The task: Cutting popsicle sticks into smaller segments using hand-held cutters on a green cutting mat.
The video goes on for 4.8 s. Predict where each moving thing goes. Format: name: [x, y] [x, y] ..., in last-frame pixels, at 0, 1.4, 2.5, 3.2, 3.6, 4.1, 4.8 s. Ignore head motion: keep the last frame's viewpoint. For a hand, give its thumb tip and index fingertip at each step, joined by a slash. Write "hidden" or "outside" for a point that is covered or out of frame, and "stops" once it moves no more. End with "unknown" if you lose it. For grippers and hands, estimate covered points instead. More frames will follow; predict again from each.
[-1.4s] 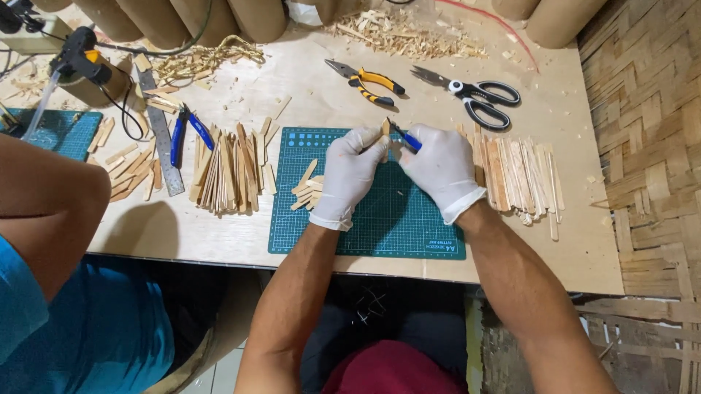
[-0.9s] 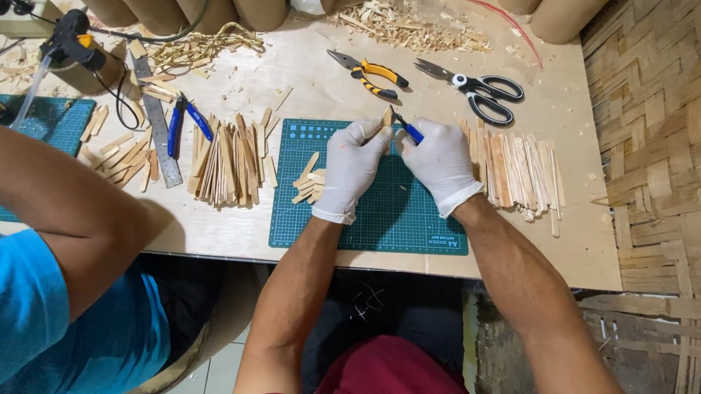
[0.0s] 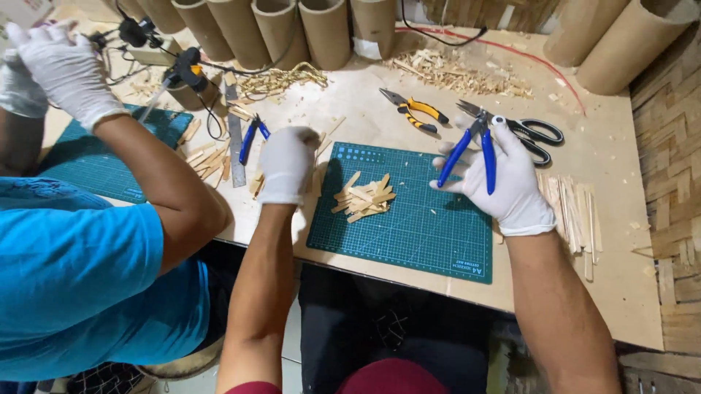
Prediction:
blue-handled flush cutters: [474, 148] [445, 165] [440, 170] [436, 166] [465, 153] [459, 153] [438, 170]
short popsicle stick piece: [334, 126] [417, 157] [417, 161] [418, 160] [424, 164] [429, 165] [417, 160]
left hand: [316, 140]/[323, 139] [421, 165]/[424, 156] [418, 171]/[420, 155] [418, 170]/[420, 157] [424, 173]/[419, 166] [433, 175]/[433, 168] [424, 169]/[423, 156]
right hand: [502, 119]/[456, 117] [432, 165]/[440, 177] [433, 169]/[435, 172] [436, 165]/[448, 182] [436, 153]/[441, 174] [429, 157]/[434, 170] [429, 167]/[432, 161]

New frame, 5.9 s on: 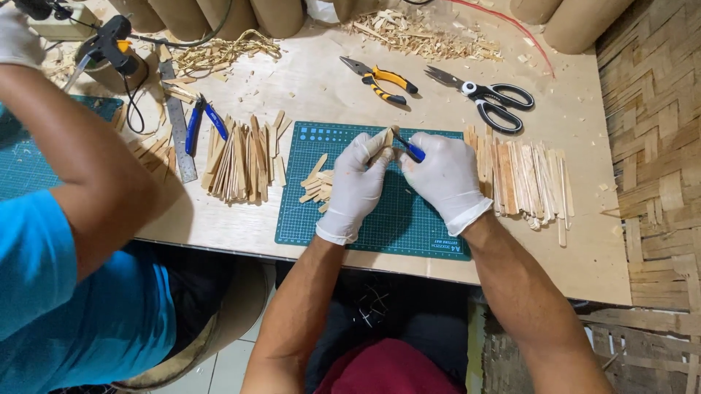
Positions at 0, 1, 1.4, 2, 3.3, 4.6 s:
blue-handled flush cutters: [410, 148] [419, 136] [428, 132] [427, 133] [401, 153] [407, 150]
left hand: [394, 149]/[392, 129] [393, 147]/[379, 116] [304, 140]/[306, 143] [259, 134]/[268, 138] [381, 147]/[384, 137] [381, 148]/[396, 148]
right hand: [398, 147]/[413, 157] [407, 131]/[421, 149] [413, 129]/[431, 143] [416, 133]/[427, 136] [394, 153]/[393, 144] [409, 153]/[415, 161]

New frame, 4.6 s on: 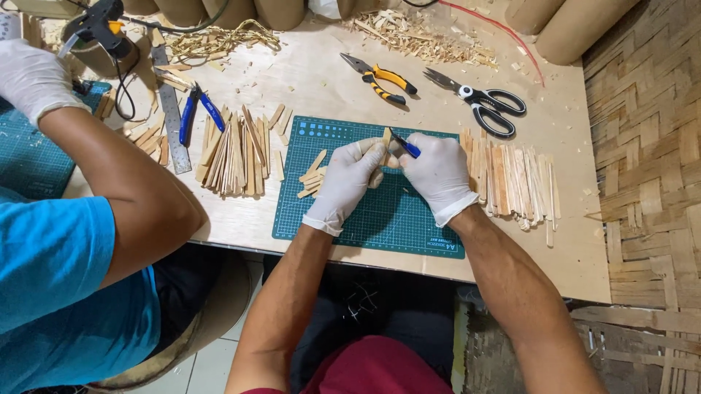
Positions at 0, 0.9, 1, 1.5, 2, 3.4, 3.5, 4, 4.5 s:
blue-handled flush cutters: [406, 147] [406, 143] [405, 143] [401, 146] [399, 146] [421, 134] stops
left hand: [385, 142]/[399, 143] [396, 140]/[389, 125] [393, 141]/[387, 131] [385, 140]/[380, 131] [386, 142]/[381, 129] [325, 147]/[324, 138] [293, 131]/[294, 126] [279, 115]/[282, 116] [366, 102]/[359, 86]
right hand: [408, 150]/[414, 157] [394, 134]/[402, 141] [394, 136]/[401, 143] [394, 143]/[397, 144] [393, 145]/[396, 147] [408, 125]/[424, 146] [408, 127]/[423, 145] [411, 131]/[420, 138] [406, 131]/[418, 142]

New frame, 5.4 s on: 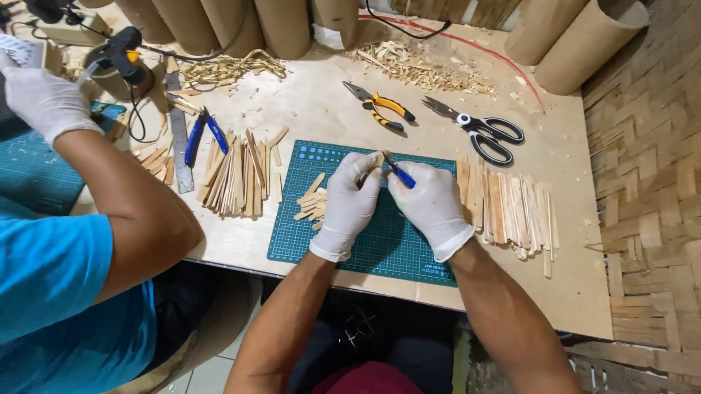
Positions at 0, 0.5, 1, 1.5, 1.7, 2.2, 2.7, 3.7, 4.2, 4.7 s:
blue-handled flush cutters: [400, 173] [399, 173] [399, 172] [399, 173] [399, 172] [399, 170] [419, 163] [401, 175] stops
short popsicle stick piece: [379, 160] [379, 160] [378, 159] [378, 160] [378, 159] [379, 159] [389, 171] [379, 163] stops
left hand: [378, 169]/[385, 159] [377, 167]/[385, 152] [377, 169]/[385, 152] [377, 168]/[385, 152] [377, 169]/[384, 152] [380, 168]/[384, 152] [382, 170]/[392, 158] [383, 169]/[379, 156] [385, 170]/[380, 154] [389, 173]/[377, 144]
right hand: [392, 172]/[396, 169] [393, 173]/[396, 174] [395, 173]/[399, 178] [394, 172]/[400, 182] [395, 173]/[403, 184] [396, 171]/[406, 183] [404, 156]/[420, 176] [392, 166]/[398, 183] [398, 174]/[404, 180] [396, 170]/[406, 180]

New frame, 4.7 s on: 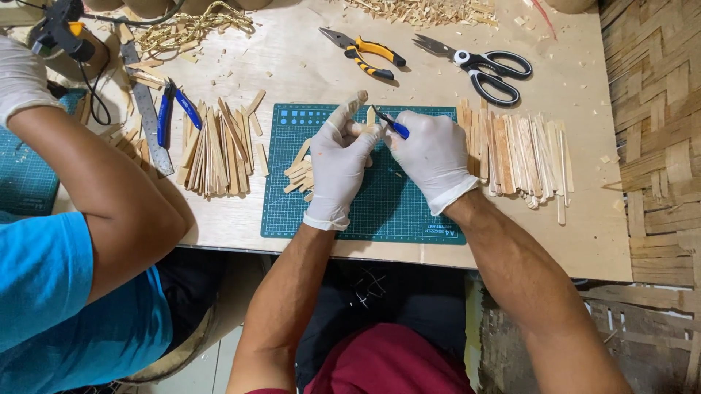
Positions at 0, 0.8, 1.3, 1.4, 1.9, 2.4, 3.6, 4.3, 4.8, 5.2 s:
blue-handled flush cutters: [394, 126] [405, 113] [406, 114] [406, 115] [408, 117] [402, 119] [401, 118] [404, 111] [401, 112] [401, 117]
short popsicle stick piece: [255, 103] [255, 103] [265, 79] [267, 74] [345, 89] [375, 102] stops
left hand: [380, 128]/[363, 96] [252, 104]/[252, 98] [251, 88]/[262, 86] [268, 69]/[267, 61] [348, 95]/[339, 93] [372, 113]/[374, 92] [383, 113]/[381, 100] [389, 117]/[388, 113] [383, 113]/[386, 115] [381, 109]/[385, 116]
right hand: [388, 124]/[400, 134] [392, 113]/[409, 118] [396, 116]/[408, 118] [394, 115]/[408, 120] [394, 114]/[402, 129] [390, 115]/[400, 134] [395, 115]/[398, 124] [399, 113]/[408, 122] [397, 114]/[409, 123] [390, 110]/[401, 133]

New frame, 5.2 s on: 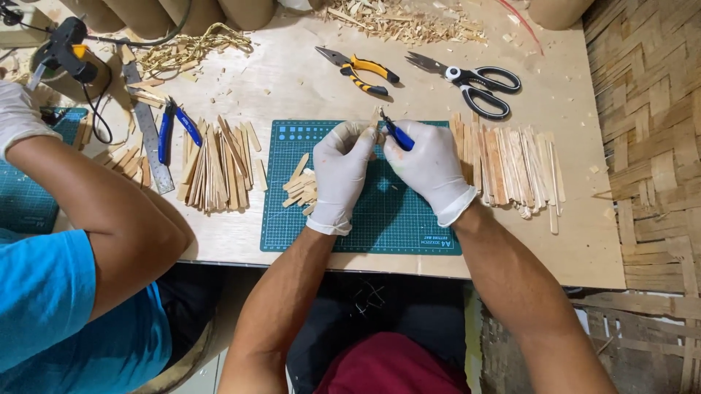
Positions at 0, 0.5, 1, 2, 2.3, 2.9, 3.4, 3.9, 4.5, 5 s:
blue-handled flush cutters: [396, 132] [396, 133] [394, 130] [419, 114] [418, 112] [409, 120] [417, 116] [411, 125] [411, 125] [399, 140]
short popsicle stick piece: [375, 120] [375, 121] [373, 120] [385, 125] [374, 121] [312, 173] hidden hidden hidden hidden
left hand: [377, 126]/[381, 132] [375, 130]/[378, 133] [375, 129]/[377, 134] [388, 139]/[380, 125] [379, 130]/[376, 124] [315, 176]/[313, 166] [207, 129]/[217, 119] [239, 126]/[248, 115] [257, 117]/[263, 110] [369, 144]/[364, 118]
right hand: [385, 126]/[397, 148] [386, 129]/[398, 147] [386, 124]/[402, 144] [382, 121]/[391, 136] [387, 116]/[391, 135] [392, 119]/[396, 127] [398, 114]/[402, 127] [392, 123]/[402, 142] [393, 124]/[397, 135] [381, 136]/[385, 133]

